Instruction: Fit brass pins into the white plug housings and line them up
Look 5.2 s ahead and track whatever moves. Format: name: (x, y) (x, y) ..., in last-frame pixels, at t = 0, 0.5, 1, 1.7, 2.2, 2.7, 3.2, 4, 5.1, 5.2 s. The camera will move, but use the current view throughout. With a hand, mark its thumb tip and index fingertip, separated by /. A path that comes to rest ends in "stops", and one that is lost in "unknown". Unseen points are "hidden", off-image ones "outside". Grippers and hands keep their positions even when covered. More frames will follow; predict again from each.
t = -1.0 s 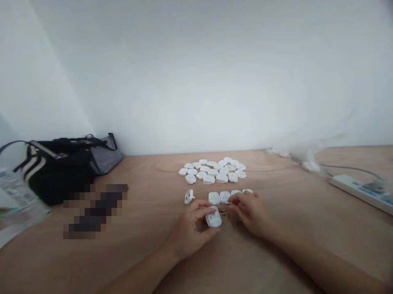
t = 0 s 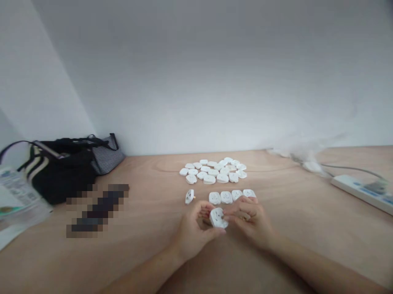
white plug housing: (219, 218) (221, 220) (227, 216) (223, 220) (222, 220) (228, 210) (227, 213) (221, 224) (216, 193) (210, 191)
brass pin: hidden hidden (207, 222) (218, 221) (219, 222) hidden hidden hidden hidden hidden
brass pin: hidden hidden hidden hidden hidden (209, 217) (209, 218) (218, 216) hidden hidden
left hand: (224, 231)/(215, 212) (225, 233)/(216, 214) (204, 221)/(209, 221) (212, 220)/(213, 225) (219, 222)/(214, 224) (207, 218)/(213, 216) (205, 218)/(206, 221) (213, 216)/(215, 217) (210, 241)/(198, 244) (210, 241)/(197, 243)
right hand: (225, 216)/(223, 218) (225, 243)/(219, 204) (227, 230)/(223, 209) (225, 233)/(218, 212) (221, 235)/(218, 212) (226, 221)/(227, 201) (225, 224)/(225, 204) (221, 241)/(216, 213) (215, 198)/(219, 187) (209, 196)/(212, 186)

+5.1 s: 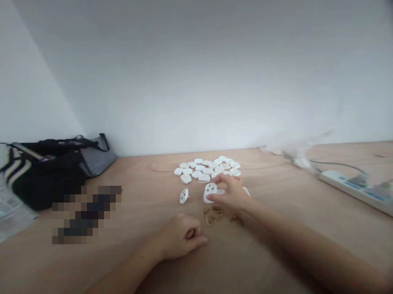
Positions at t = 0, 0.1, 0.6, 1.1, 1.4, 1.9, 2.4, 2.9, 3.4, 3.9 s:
white plug housing: (210, 193) (204, 191) (192, 195) stops
white plug housing: (209, 198) (209, 198) (208, 197) (207, 195) (220, 207) (222, 214) (220, 216) (224, 207) (222, 211) (217, 220)
brass pin: hidden hidden hidden hidden (209, 212) (212, 215) (216, 218) hidden hidden hidden
left hand: (205, 241)/(192, 244) (204, 240)/(192, 243) (202, 243)/(192, 245) (202, 218)/(205, 216) (206, 212)/(209, 215) (209, 216)/(209, 221) (214, 218)/(212, 222) (205, 218)/(213, 215) (201, 213)/(204, 216) (207, 215)/(211, 216)
right hand: (210, 197)/(213, 186) (203, 195)/(206, 185) (192, 204)/(193, 187) (207, 204)/(206, 191) (218, 215)/(217, 199) (220, 226)/(217, 209) (218, 227)/(217, 211) (222, 216)/(224, 199) (220, 223)/(220, 204) (216, 238)/(212, 211)

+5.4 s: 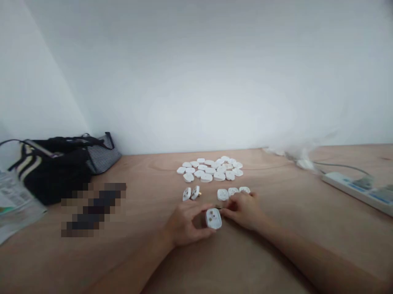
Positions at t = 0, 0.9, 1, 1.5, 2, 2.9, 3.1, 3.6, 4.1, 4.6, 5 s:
white plug housing: (214, 218) (214, 219) (214, 216) (214, 216) (215, 216) (207, 191) stops
white plug housing: (223, 194) (223, 194) (223, 194) (223, 194) (223, 194) hidden hidden (221, 195) (225, 206) (220, 214) (218, 217)
brass pin: hidden hidden hidden hidden hidden hidden hidden hidden (214, 221) (213, 214) (211, 211)
left hand: (212, 230)/(213, 208) (214, 230)/(215, 208) (214, 229)/(214, 207) (215, 225)/(213, 205) (217, 227)/(215, 205) (212, 232)/(213, 213) (212, 233)/(214, 214) (212, 229)/(218, 213) (213, 219)/(217, 224) (207, 214)/(214, 216) (208, 213)/(211, 211)
right hand: (222, 209)/(229, 213) (226, 203)/(221, 202) (225, 204)/(218, 203) (220, 211)/(216, 213) (222, 208)/(219, 198) (207, 197)/(206, 187) (205, 198)/(206, 184) (222, 203)/(220, 192) (225, 216)/(225, 203) (221, 228)/(220, 214) (219, 232)/(217, 217)

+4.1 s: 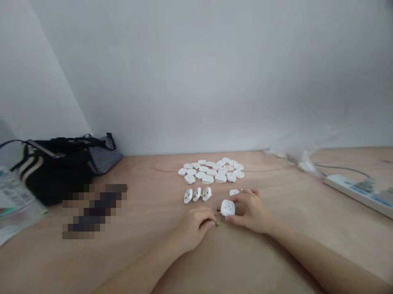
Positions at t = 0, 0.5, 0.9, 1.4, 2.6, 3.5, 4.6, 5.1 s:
white plug housing: (228, 208) (223, 216) (221, 219) (221, 220) (225, 213) (221, 223) (214, 217) (216, 220)
brass pin: (217, 223) (215, 216) (214, 213) (218, 219) hidden hidden hidden hidden
brass pin: hidden hidden hidden hidden (205, 207) (219, 217) hidden hidden
brass pin: hidden hidden hidden hidden hidden hidden (241, 220) (226, 211)
left hand: (215, 221)/(220, 226) (209, 216)/(217, 218) (211, 215)/(214, 213) (217, 220)/(219, 220) (205, 209)/(207, 212) (215, 218)/(222, 217) (215, 232)/(214, 209) (218, 236)/(216, 212)
right hand: (228, 218)/(227, 205) (224, 230)/(223, 216) (222, 234)/(220, 220) (221, 234)/(219, 219) (225, 224)/(224, 209) (222, 239)/(215, 219) (241, 226)/(239, 217) (230, 210)/(230, 213)

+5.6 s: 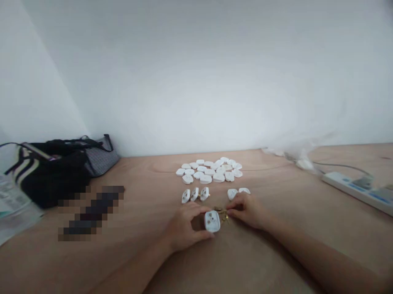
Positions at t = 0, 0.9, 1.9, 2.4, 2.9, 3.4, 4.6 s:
white plug housing: (212, 221) (212, 222) (215, 216) (217, 191) stops
white plug housing: (232, 194) (232, 194) (232, 194) (232, 194) (232, 194) (233, 196) (221, 214)
brass pin: (223, 212) (217, 220) hidden hidden hidden hidden hidden
left hand: (214, 238)/(213, 213) (216, 238)/(214, 215) (217, 231)/(214, 209) (214, 231)/(216, 209) (215, 231)/(220, 213) (217, 228)/(222, 211) (206, 211)/(207, 211)
right hand: (229, 211)/(227, 214) (225, 222)/(217, 227) (216, 231)/(214, 211) (218, 195)/(218, 188) (226, 196)/(225, 185) (231, 204)/(229, 191) (224, 226)/(221, 213)

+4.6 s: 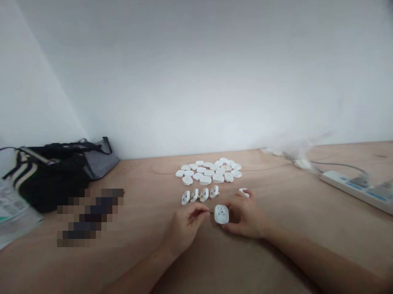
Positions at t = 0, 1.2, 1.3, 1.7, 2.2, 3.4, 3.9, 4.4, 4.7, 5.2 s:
white plug housing: (222, 214) (219, 218) (219, 218) (217, 219) (216, 218) (215, 217) (219, 220) (230, 199) (228, 202) (224, 213)
brass pin: hidden hidden hidden hidden (227, 213) (216, 218) hidden hidden hidden hidden
brass pin: hidden hidden hidden hidden hidden hidden hidden hidden (217, 219) (207, 212)
left hand: (207, 212)/(208, 212) (220, 233)/(215, 202) (221, 242)/(219, 207) (218, 233)/(218, 207) (218, 234)/(215, 206) (218, 231)/(216, 208) (222, 235)/(216, 205) (215, 221)/(221, 217) (213, 219)/(221, 217) (206, 209)/(209, 210)
right hand: (225, 226)/(222, 213) (222, 233)/(216, 213) (221, 234)/(216, 214) (225, 229)/(223, 210) (230, 208)/(234, 212) (219, 217)/(218, 219) (222, 238)/(215, 214) (230, 207)/(231, 198) (228, 210)/(229, 200) (225, 226)/(223, 208)

